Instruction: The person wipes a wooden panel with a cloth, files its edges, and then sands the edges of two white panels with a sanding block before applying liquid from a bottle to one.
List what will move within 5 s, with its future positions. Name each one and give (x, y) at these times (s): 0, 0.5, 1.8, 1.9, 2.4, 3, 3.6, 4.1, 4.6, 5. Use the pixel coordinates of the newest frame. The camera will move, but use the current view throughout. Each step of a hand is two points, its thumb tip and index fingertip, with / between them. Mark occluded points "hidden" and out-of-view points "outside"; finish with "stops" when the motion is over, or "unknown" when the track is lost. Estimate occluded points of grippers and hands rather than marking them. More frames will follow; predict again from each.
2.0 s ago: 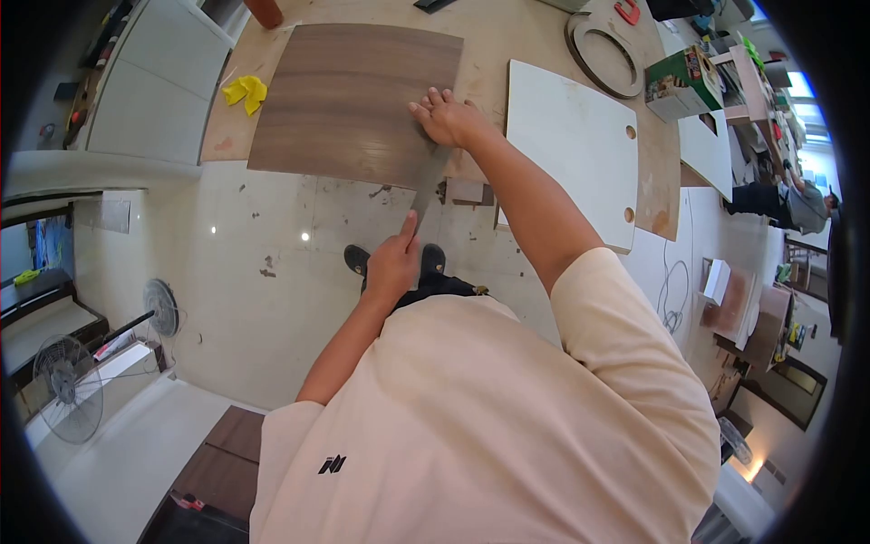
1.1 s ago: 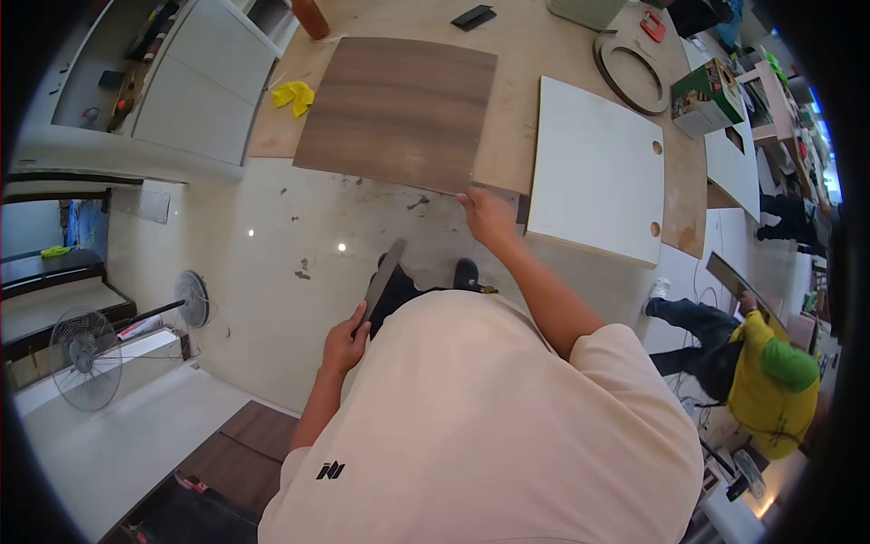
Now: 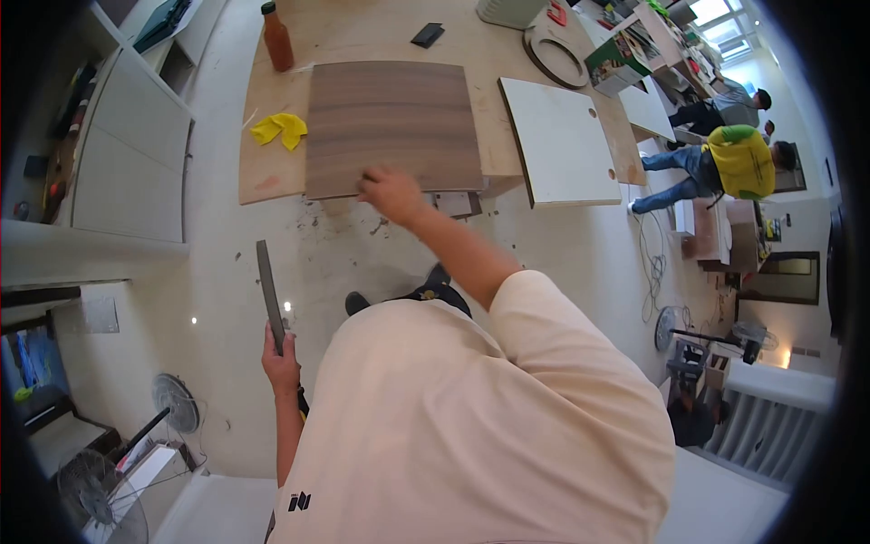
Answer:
long metal file with black and yellow handle: (276, 324) (302, 314) (345, 272) (345, 260) (341, 211) (320, 232) (315, 243) (326, 237) (390, 208) (393, 209)
left hand: (289, 336)/(273, 322) (319, 328)/(298, 317) (356, 275)/(336, 273) (355, 260)/(335, 258) (352, 214)/(331, 207) (332, 228)/(312, 221) (327, 235)/(307, 222) (338, 225)/(322, 210) (397, 211)/(383, 197) (396, 210)/(383, 196)
right hand: (362, 200)/(359, 184) (507, 185)/(501, 176) (391, 94)/(398, 67) (375, 129)/(371, 103) unknown

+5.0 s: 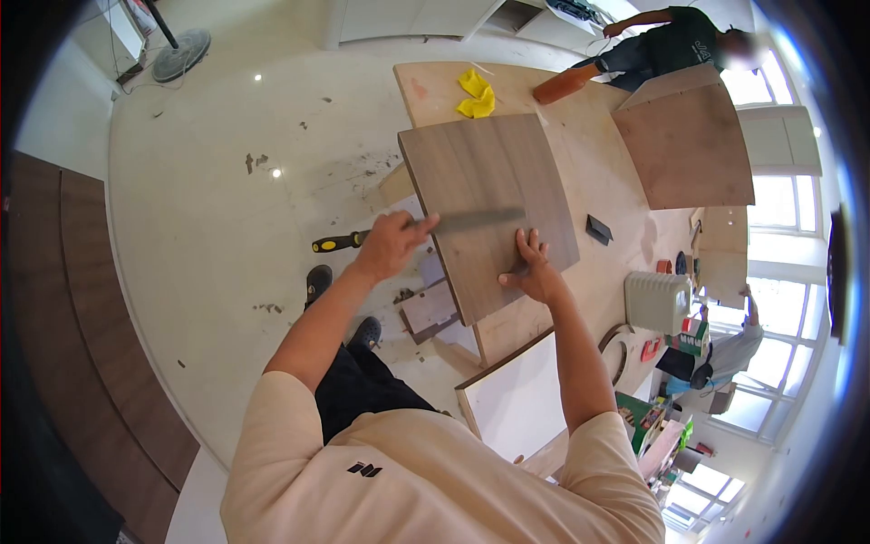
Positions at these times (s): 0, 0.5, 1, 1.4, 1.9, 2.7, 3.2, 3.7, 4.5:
long metal file with black and yellow handle: (417, 228) (433, 275) (413, 273) (435, 303) (459, 324) (436, 315) (404, 282) (406, 276) (407, 255)
left hand: (416, 233)/(432, 212) (429, 281)/(445, 264) (413, 286)/(420, 265) (431, 314)/(440, 295) (453, 333)/(466, 317) (431, 322)/(441, 306) (406, 293)/(413, 273) (409, 291)/(420, 270) (411, 272)/(424, 251)

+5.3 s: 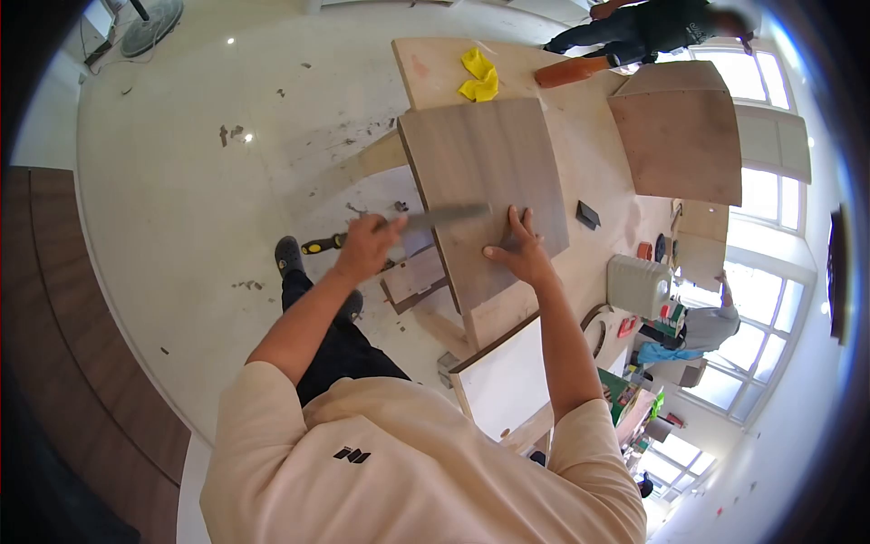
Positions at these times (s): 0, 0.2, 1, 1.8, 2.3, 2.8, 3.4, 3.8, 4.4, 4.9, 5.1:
long metal file with black and yellow handle: (396, 227) (409, 187) (378, 128) (286, 57) outside (403, 5) (475, 65) (485, 38) (507, 72) stops
yellow cloth: (480, 76) (480, 76) (480, 76) (473, 70) (436, 148) (458, 301) (418, 156) (363, 183) (360, 220) (399, 223) (419, 200)
left hand: (397, 241)/(411, 221) (409, 204)/(424, 180) (382, 147)/(400, 120) (278, 69)/(285, 45) outside (389, 3)/(409, 5) (461, 62)/(477, 70) (480, 46)/(489, 53) (517, 87)/(515, 83) (471, 164)/(498, 173) (410, 175)/(474, 202)
right hand: (487, 255)/(514, 209) (480, 250)/(512, 205) (481, 252)/(512, 205) (479, 77)/(489, 68) (433, 162)/(448, 159) (457, 317)/(449, 307) (416, 161)/(394, 163) (367, 188)/(363, 192) (366, 227)/(365, 234) (405, 224)/(399, 234) (430, 203)/(417, 212)

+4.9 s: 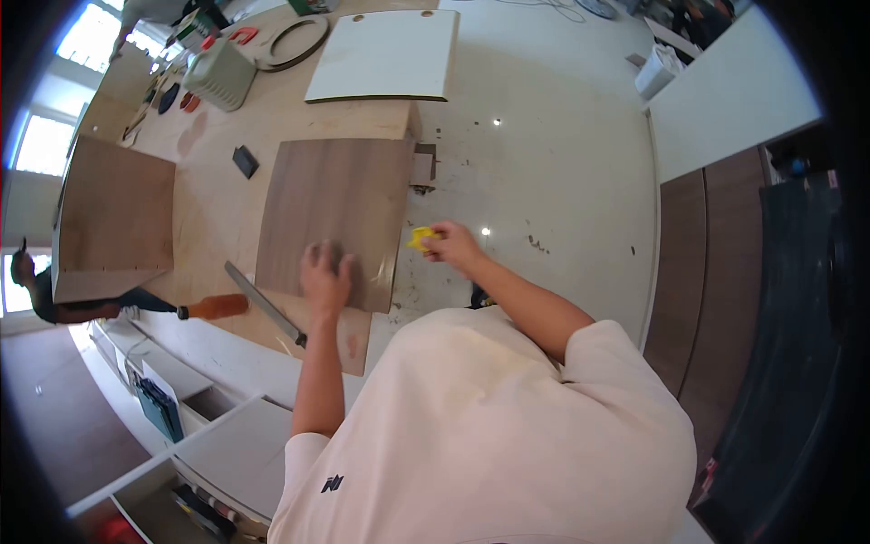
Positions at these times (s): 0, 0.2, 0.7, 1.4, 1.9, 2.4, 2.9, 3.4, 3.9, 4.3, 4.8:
yellow cloth: (421, 239) (398, 246) (408, 149) (418, 295) (425, 201) (416, 174) (397, 231) (377, 296) (385, 296) (390, 232) (396, 157)
left hand: (349, 259)/(327, 242) (399, 271)/(359, 228) (397, 274)/(360, 228) (392, 291)/(369, 260) (391, 296)/(378, 269) (383, 308)/(363, 284) (382, 311)/(365, 292) (372, 323)/(365, 298) (386, 314)/(363, 296) stops
right hand: (421, 239)/(426, 232) (392, 243)/(402, 239) (402, 141)/(414, 147) (414, 292)/(418, 288) (420, 182)/(426, 181) (402, 159)/(410, 163) (401, 278)/(390, 263) (389, 302)/(378, 290) (381, 300)/(375, 286) (373, 306)/(365, 295) (416, 166)/(404, 165)

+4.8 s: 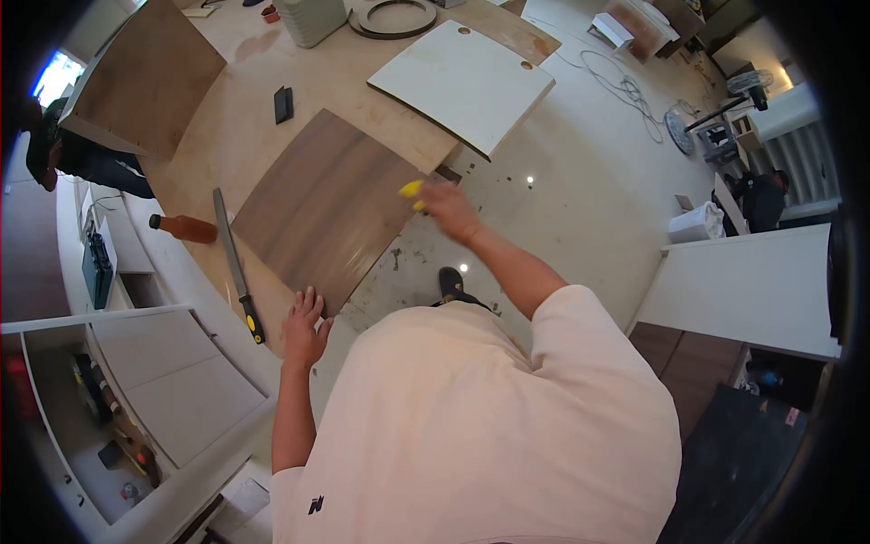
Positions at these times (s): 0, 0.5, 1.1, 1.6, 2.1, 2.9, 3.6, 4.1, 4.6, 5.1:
wood-grain panel with white back: (326, 207) (326, 207) (326, 207) (302, 168) (229, 123) (339, 205) stops
yellow cloth: (413, 193) (428, 169) (436, 201) (423, 152) (420, 162) (411, 160) (418, 132) (377, 175) (315, 294) (264, 255)
left hand: (329, 321)/(320, 298) (358, 274)/(331, 242) (355, 282)/(339, 250) (280, 232)/(276, 200) (147, 128)/(145, 138) (280, 264)/(287, 265) (291, 267)/(298, 269) (263, 322)/(261, 317) (289, 322)/(294, 321) (277, 327)/(274, 315)
right hand: (427, 209)/(417, 202) (432, 172)/(433, 165) (432, 177)/(437, 190) (431, 124)/(422, 139) (422, 152)/(419, 152) (396, 148)/(401, 158) (416, 138)/(414, 130) (375, 177)/(374, 166) (320, 305)/(311, 302) (268, 258)/(267, 247)

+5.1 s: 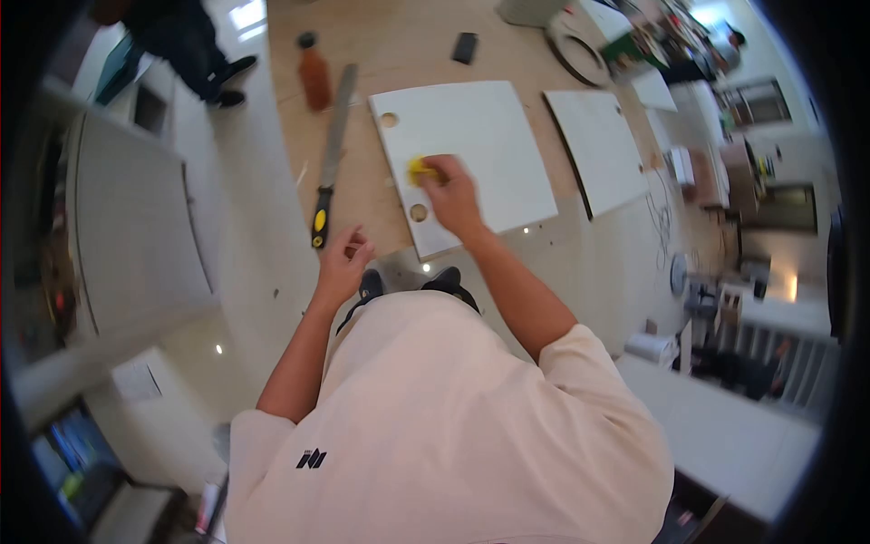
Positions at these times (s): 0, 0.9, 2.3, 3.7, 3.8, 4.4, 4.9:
yellow cloth: (420, 170) (493, 186) (365, 197) stops
left hand: (366, 244)/(363, 230) (442, 234)/(445, 221) (407, 227)/(402, 232) (638, 280)/(620, 286) (634, 268)/(621, 282) (427, 260)/(420, 246) (428, 263)/(441, 232)
right hand: (423, 176)/(425, 164) (492, 208)/(494, 192) (548, 271)/(544, 271) (652, 315)/(657, 288) (606, 297)/(615, 274) (518, 275)/(542, 249) (466, 273)/(478, 240)

